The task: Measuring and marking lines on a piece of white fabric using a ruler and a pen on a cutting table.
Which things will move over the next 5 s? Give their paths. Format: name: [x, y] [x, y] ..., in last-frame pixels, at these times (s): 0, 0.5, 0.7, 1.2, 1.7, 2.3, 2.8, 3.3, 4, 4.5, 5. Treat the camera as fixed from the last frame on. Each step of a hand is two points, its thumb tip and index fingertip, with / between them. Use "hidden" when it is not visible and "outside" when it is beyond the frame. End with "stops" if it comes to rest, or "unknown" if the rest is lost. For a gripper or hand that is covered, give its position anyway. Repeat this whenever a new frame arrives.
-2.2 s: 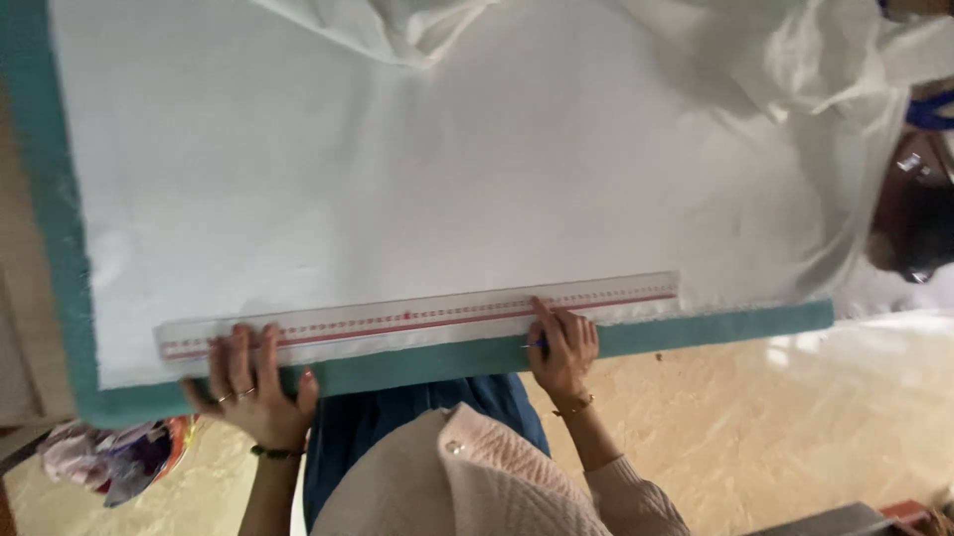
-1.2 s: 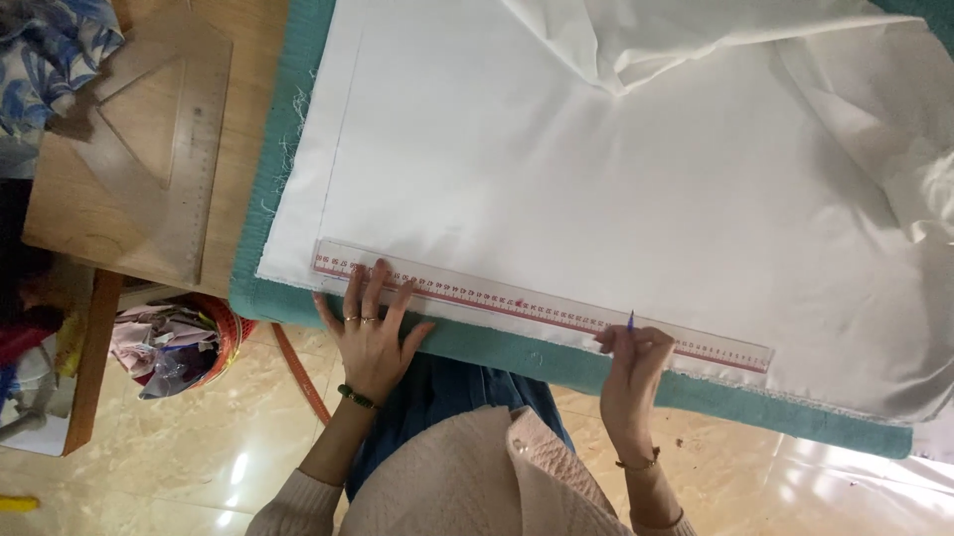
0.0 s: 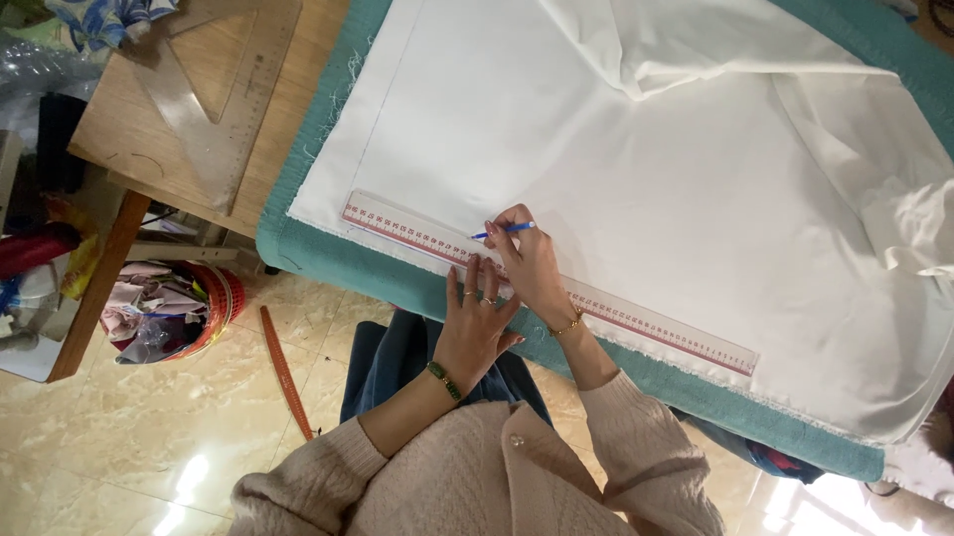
long clear ruler with red markings: [528, 277] [531, 277] [534, 278] [527, 276] [548, 279] [545, 279] [546, 281] [544, 284] [546, 280] [560, 280] [549, 280]
blue pen: [504, 231] [538, 243] [621, 276] [790, 351] [802, 380] [778, 391] [784, 392] [776, 393] [785, 394] [793, 396] [796, 398]
left hand: [516, 334]/[522, 283] [537, 334]/[536, 289] [581, 348]/[582, 301] [666, 373]/[679, 334] [641, 372]/[660, 335] [544, 332]/[538, 285] [550, 331]/[542, 284] [553, 331]/[552, 287] [560, 324]/[550, 288] [587, 337]/[576, 302] [590, 334]/[584, 301]
right hand: [489, 226]/[493, 230] [519, 238]/[527, 242] [601, 273]/[609, 274] [780, 341]/[779, 349] [791, 371]/[777, 357] [772, 391]/[755, 380] [776, 392]/[759, 381] [771, 384]/[755, 375] [780, 391]/[764, 380] [788, 397]/[771, 379] [804, 405]/[782, 381]

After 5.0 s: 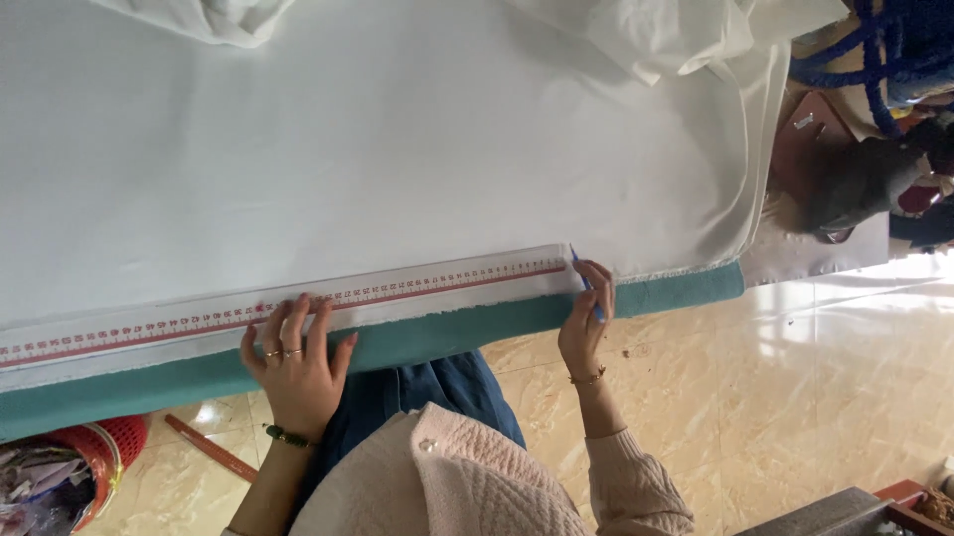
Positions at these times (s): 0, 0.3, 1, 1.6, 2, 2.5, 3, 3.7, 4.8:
long clear ruler with red markings: [265, 307] [266, 307] [266, 305] [265, 308] [271, 309] [268, 314] [268, 309] [272, 310] [243, 313]
blue pen: [587, 283] [499, 252] [483, 244] [609, 239] [611, 243] [540, 256] [482, 272] [490, 269] outside
left hand: [355, 331]/[328, 302] [458, 323]/[445, 285] [477, 320]/[469, 280] [511, 301]/[507, 262] [501, 309]/[487, 285] [461, 355]/[465, 343] [393, 338]/[351, 310] [242, 348]/[182, 325] [145, 331]/[84, 339]
right hand: [594, 287]/[572, 271] [507, 236]/[488, 253] [479, 226]/[473, 248] [599, 230]/[595, 244] [607, 229]/[588, 229] [525, 254]/[515, 250] [464, 293]/[454, 267] [471, 293]/[461, 264] outside

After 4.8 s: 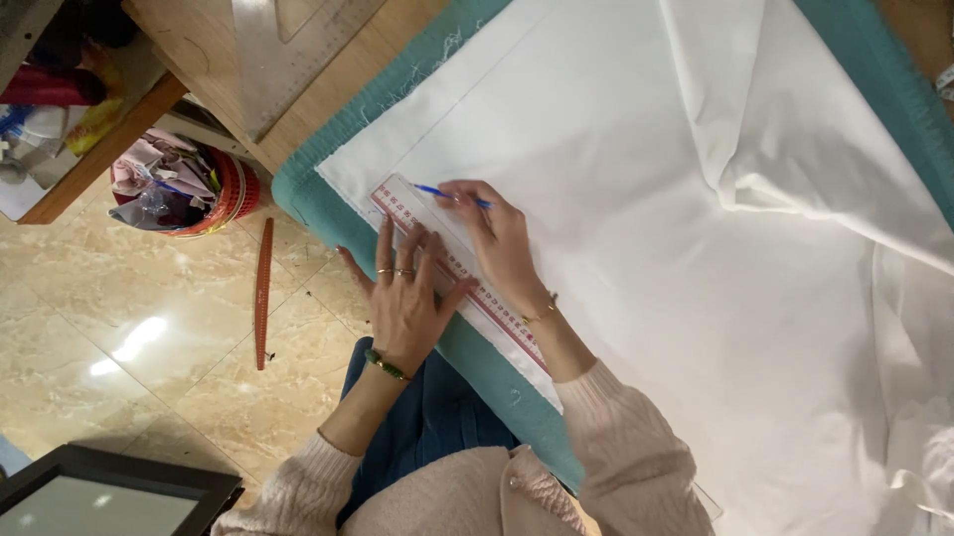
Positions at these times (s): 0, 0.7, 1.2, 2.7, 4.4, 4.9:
long clear ruler with red markings: [540, 339] [531, 345] [535, 340] [567, 308] hidden hidden
blue pen: [452, 197] [493, 254] [642, 444] [675, 428] hidden hidden
left hand: [471, 275]/[437, 240] [489, 289]/[438, 232] [461, 271]/[437, 217] [488, 291]/[492, 241] [603, 515]/[648, 468] unknown
right hand: [464, 195]/[443, 188] [489, 252]/[480, 252] [608, 438]/[628, 411] [638, 397]/[671, 398] unknown

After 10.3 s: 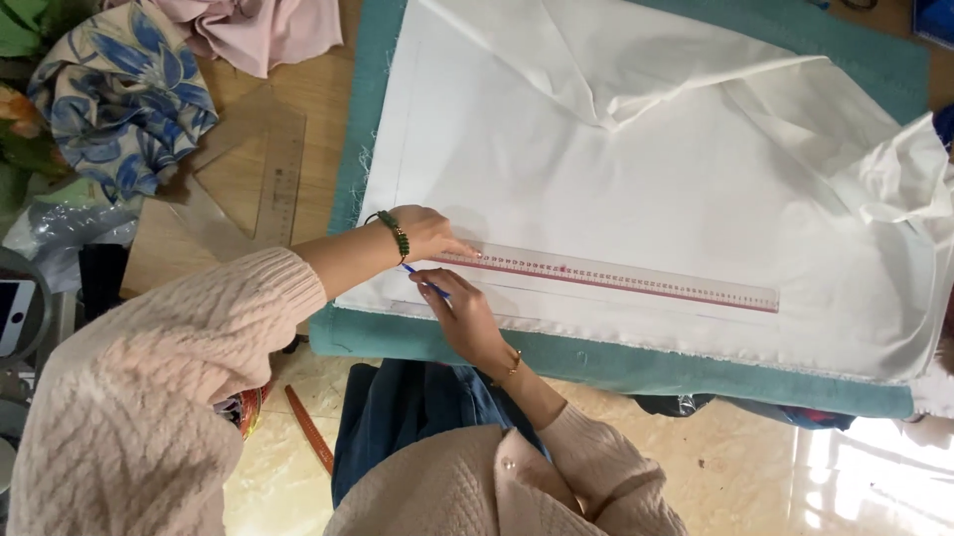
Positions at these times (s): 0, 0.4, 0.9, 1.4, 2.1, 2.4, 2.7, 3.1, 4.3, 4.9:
long clear ruler with red markings: [568, 270] [566, 271] [571, 268] [569, 270] [572, 268] [568, 268] [576, 270] [579, 272] [591, 270] [590, 269]
blue pen: [426, 281] [415, 283] [565, 304] [445, 289] [462, 282] [622, 310] [612, 314] [628, 328] [609, 308] [595, 309]
left hand: [434, 236]/[471, 262] [438, 239]/[472, 265] [441, 239]/[472, 263] [442, 234]/[470, 263] [471, 250]/[458, 256] [443, 238]/[465, 265] [581, 278]/[579, 286] [636, 278]/[649, 298] [647, 275]/[661, 294] [639, 274]/[660, 295]
right hand: [425, 285]/[414, 276] [409, 286]/[398, 275] [547, 300]/[540, 291] [452, 300]/[438, 284] [467, 298]/[455, 285] [608, 320]/[602, 306] [617, 326]/[604, 312] [624, 321]/[611, 310] [607, 316]/[598, 304] [591, 318]/[583, 306]

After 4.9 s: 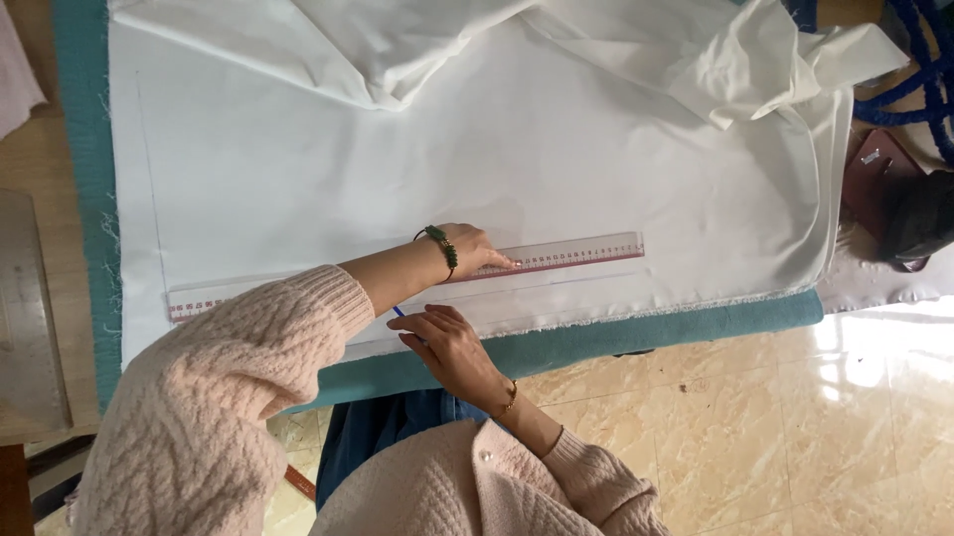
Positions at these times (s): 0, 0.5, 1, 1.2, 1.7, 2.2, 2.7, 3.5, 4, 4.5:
long clear ruler with red markings: [408, 274] [401, 274] [395, 280] [394, 280] [391, 278] [392, 276] [406, 288] [371, 107] [318, 103] [318, 103]
blue pen: [408, 323] [547, 292] [594, 295] [606, 288] [712, 269] hidden hidden hidden hidden outside
left hand: [480, 259]/[512, 274] [484, 262]/[507, 277] [569, 252]/[594, 263] [570, 250]/[604, 259] [573, 259]/[587, 259] [426, 285]/[405, 258] [408, 284]/[399, 273] [351, 216]/[324, 163] [343, 222]/[300, 166] [337, 230]/[312, 177]
right hand: [405, 335]/[393, 324] [550, 307]/[536, 296] [602, 298]/[587, 288] [618, 288]/[601, 283] [725, 277]/[704, 270] [644, 251]/[626, 238] [458, 272]/[453, 250] [476, 150]/[486, 121] outside outside

